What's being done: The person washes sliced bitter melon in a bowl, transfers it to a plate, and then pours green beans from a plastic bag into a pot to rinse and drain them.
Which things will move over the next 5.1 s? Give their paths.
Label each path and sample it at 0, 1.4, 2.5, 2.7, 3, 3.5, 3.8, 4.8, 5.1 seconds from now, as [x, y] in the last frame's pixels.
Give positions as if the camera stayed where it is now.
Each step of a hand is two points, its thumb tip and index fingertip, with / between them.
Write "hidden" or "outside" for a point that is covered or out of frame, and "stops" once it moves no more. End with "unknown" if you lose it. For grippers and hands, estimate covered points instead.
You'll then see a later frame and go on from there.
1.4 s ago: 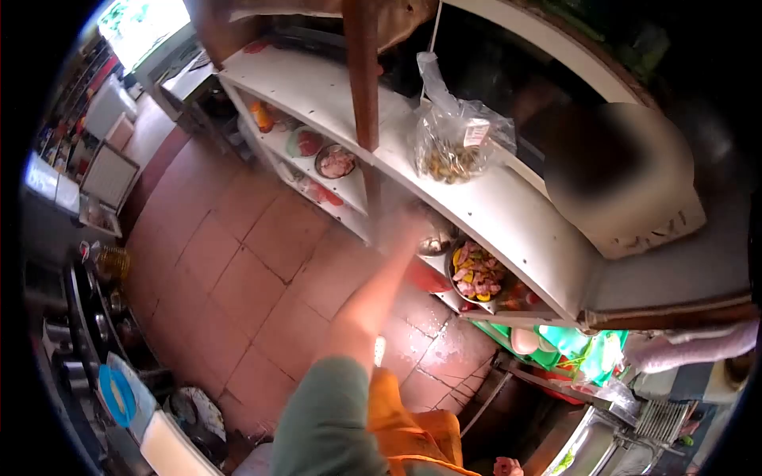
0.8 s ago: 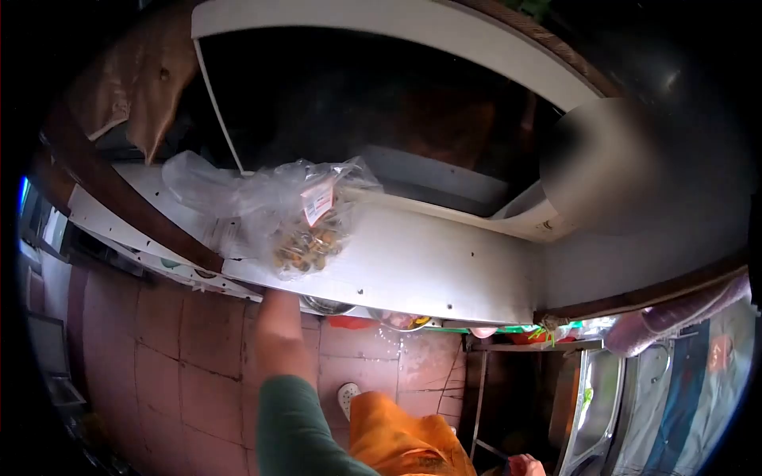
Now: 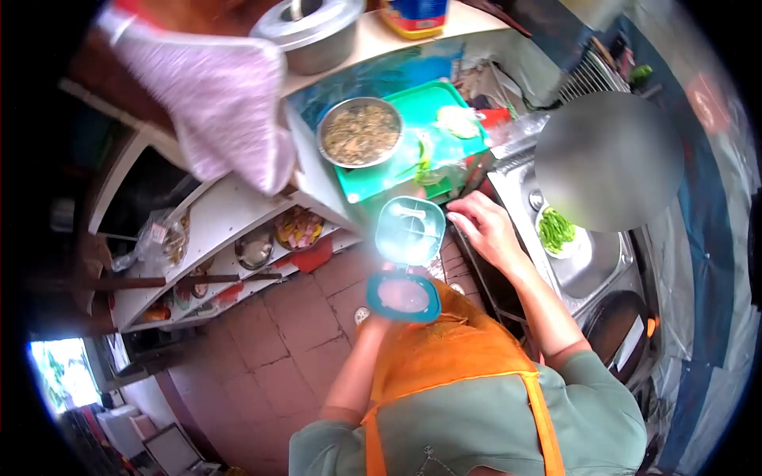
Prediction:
teal seasoning container with hinged lid: [410, 232] [596, 189] [596, 204] [587, 197] [570, 191] [594, 202] [586, 205] [530, 197] [497, 222]
small white spoon: [407, 213] [638, 272] [603, 205] [624, 217] [615, 228] [605, 219] [599, 221] [600, 217] hidden
left hand: [406, 275]/[408, 271] [579, 198]/[576, 204] [578, 214]/[576, 218] [571, 214]/[572, 218] [555, 212]/[556, 206] [574, 217]/[578, 216] [566, 218]/[567, 217] [510, 227]/[511, 227] [484, 252]/[483, 236]
right hand: [454, 218]/[455, 210] [645, 288]/[643, 285] [613, 214]/[608, 219] [628, 223]/[624, 225] [621, 238]/[619, 238] [604, 235]/[606, 233] [609, 227]/[605, 227] [613, 213]/[613, 211] [514, 213]/[509, 193]

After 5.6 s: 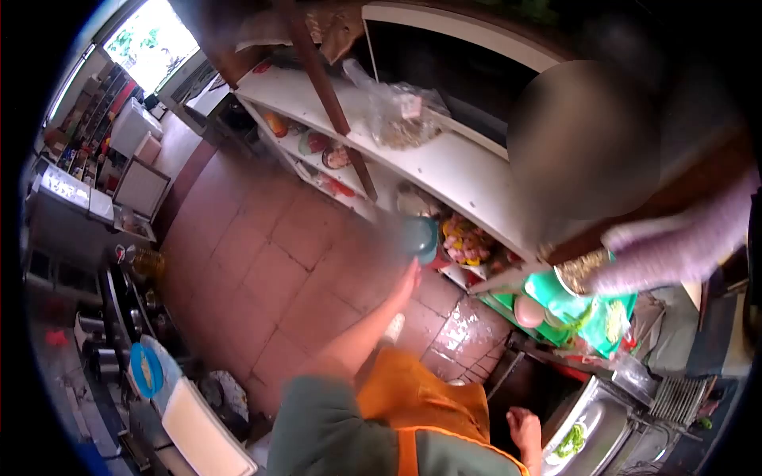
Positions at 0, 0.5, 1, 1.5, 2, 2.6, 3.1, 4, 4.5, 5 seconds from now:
left hand: [415, 259]/[417, 264] [391, 151]/[395, 154] [429, 165]/[430, 168] [539, 381]/[540, 379] [592, 434]/[588, 423] [568, 439]/[581, 433] [572, 443]/[590, 444] [567, 438]/[578, 445] [569, 447]/[582, 444] [565, 445]/[577, 443]
right hand: [510, 415]/[513, 411] [464, 399]/[466, 397] [473, 415]/[475, 413] outside/[560, 473] [574, 466]/[580, 466] [565, 449]/[579, 452] [566, 454]/[574, 457] [561, 450]/[571, 453] [570, 445]/[574, 446] [577, 451]/[570, 450]

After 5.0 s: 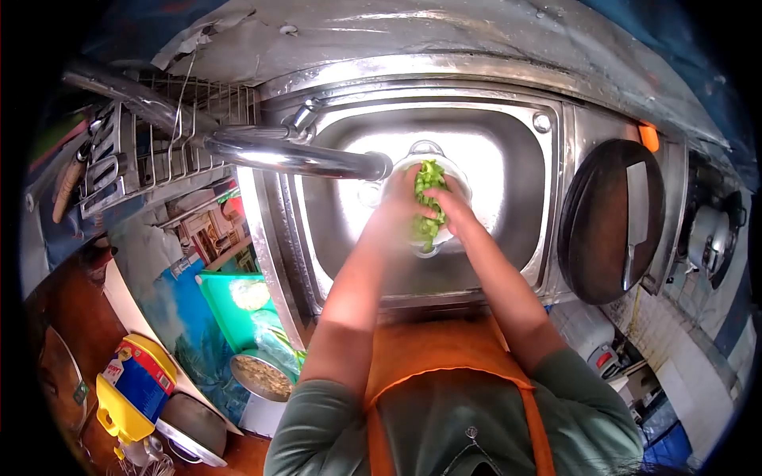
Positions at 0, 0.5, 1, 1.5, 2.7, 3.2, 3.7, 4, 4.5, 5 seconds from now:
left hand: [429, 217]/[418, 164] [420, 205]/[399, 178] [421, 209]/[411, 186] [419, 183]/[414, 174] [408, 175]/[409, 174] [416, 209]/[411, 186] [415, 191]/[411, 173] [409, 233]/[416, 207] [402, 206]/[403, 179] [356, 165]/[375, 143]
right hand: [429, 193]/[434, 178] [444, 194]/[446, 184] [445, 206]/[433, 183] [435, 195]/[436, 177] [426, 175]/[431, 172] [449, 206]/[449, 183] [432, 194]/[436, 173] [449, 221]/[434, 196] [431, 183]/[424, 162] [452, 153]/[440, 147]

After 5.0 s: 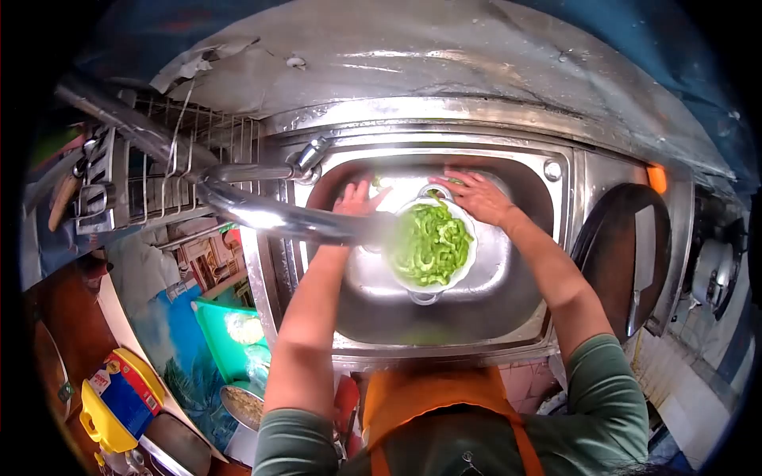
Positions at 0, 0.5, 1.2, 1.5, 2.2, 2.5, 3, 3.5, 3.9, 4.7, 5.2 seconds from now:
white two-handled bowl: [429, 245] [429, 245] [429, 245] [429, 245] [429, 245] [429, 245] [430, 245] [436, 330] [169, 378] [100, 322] [99, 321]
sliced green bitter melon: [430, 244] [430, 244] [430, 244] [430, 244] [436, 242] [432, 243] [429, 244] [432, 330] [167, 379] [99, 325] [96, 325]
left hand: [361, 209]/[382, 187] [361, 226]/[360, 215] [368, 224]/[368, 213] [406, 259]/[410, 241] [406, 249]/[414, 239] [420, 269]/[425, 254] [395, 268]/[388, 274] [374, 346]/[373, 345] [212, 426]/[228, 427] [243, 441]/[246, 439] [259, 401]/[265, 402]
right hand: [460, 201]/[447, 194] [486, 202]/[485, 194] [450, 246]/[443, 232] [482, 208]/[481, 196] [436, 256]/[429, 242] [450, 268]/[442, 253] [460, 227]/[465, 228] [496, 311]/[507, 326] [192, 390]/[217, 394] [111, 338]/[117, 331] [324, 218]/[314, 203]

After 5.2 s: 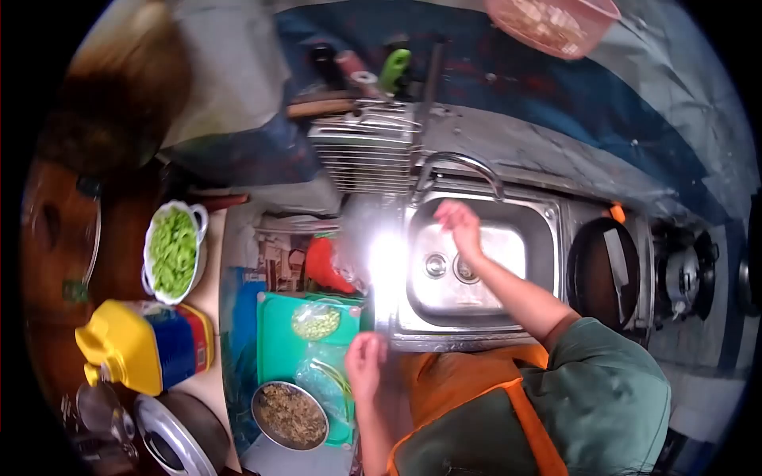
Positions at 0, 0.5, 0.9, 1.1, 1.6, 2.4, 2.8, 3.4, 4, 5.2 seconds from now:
aluminium pot lid with black knob: [685, 278] [685, 278] hidden hidden hidden [691, 274] [656, 264] [620, 275] stops
aluminium cooking pot: [677, 280] [677, 280] [677, 280] [677, 280] [677, 280] [677, 280] [677, 280] [675, 278] [648, 247] [486, 258]
clear plastic bag for green beans: [316, 321] [316, 321] [316, 321] [316, 321] [316, 321] [316, 321] [316, 321] [316, 321] [316, 321] [491, 278]
left hand: [374, 338]/[379, 339] [470, 223]/[479, 220] [472, 202]/[471, 203] [483, 206]/[481, 206] [400, 196]/[406, 192] [460, 222]/[458, 219] [508, 224]/[506, 224] [503, 291]/[496, 273] [331, 356]/[326, 353] [491, 284]/[490, 276]
right hand: [448, 210]/[440, 204] [478, 209]/[469, 209] [488, 215]/[475, 219] [485, 205]/[471, 210] [498, 239]/[485, 238] [698, 270]/[703, 269] [670, 270]/[673, 259] [680, 304]/[685, 300] [666, 270]/[665, 260] [518, 251]/[518, 250]

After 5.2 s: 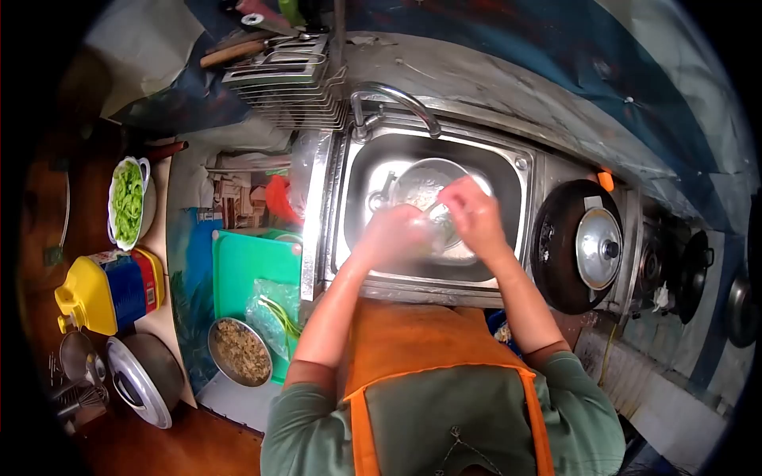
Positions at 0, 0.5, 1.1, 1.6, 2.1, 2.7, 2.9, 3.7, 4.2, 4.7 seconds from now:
clear plastic bag for green beans: [426, 226] [440, 234] [441, 236] [439, 216] [434, 219] [436, 213] [443, 207] [438, 197] [447, 210] [498, 279]
chrome faucet lever: [373, 121] [373, 121] [373, 121] [373, 121] [373, 121] [373, 121] [373, 121] [373, 121] [373, 121] [392, 132]
left hand: [420, 233]/[421, 224] [415, 217]/[416, 220] [405, 209]/[410, 214] [403, 206]/[411, 214] [410, 219]/[405, 200] [408, 209]/[404, 209] [405, 200]/[402, 199] [399, 191]/[397, 193] [426, 167]/[423, 156] [435, 167]/[433, 140]
right hand: [447, 199]/[446, 197] [471, 216]/[463, 210] [464, 224]/[456, 224] [484, 222]/[469, 211] [465, 215]/[468, 217] [468, 209]/[470, 214] [478, 200]/[482, 206] [475, 194]/[477, 203] [477, 196]/[475, 189] [519, 275]/[518, 265]

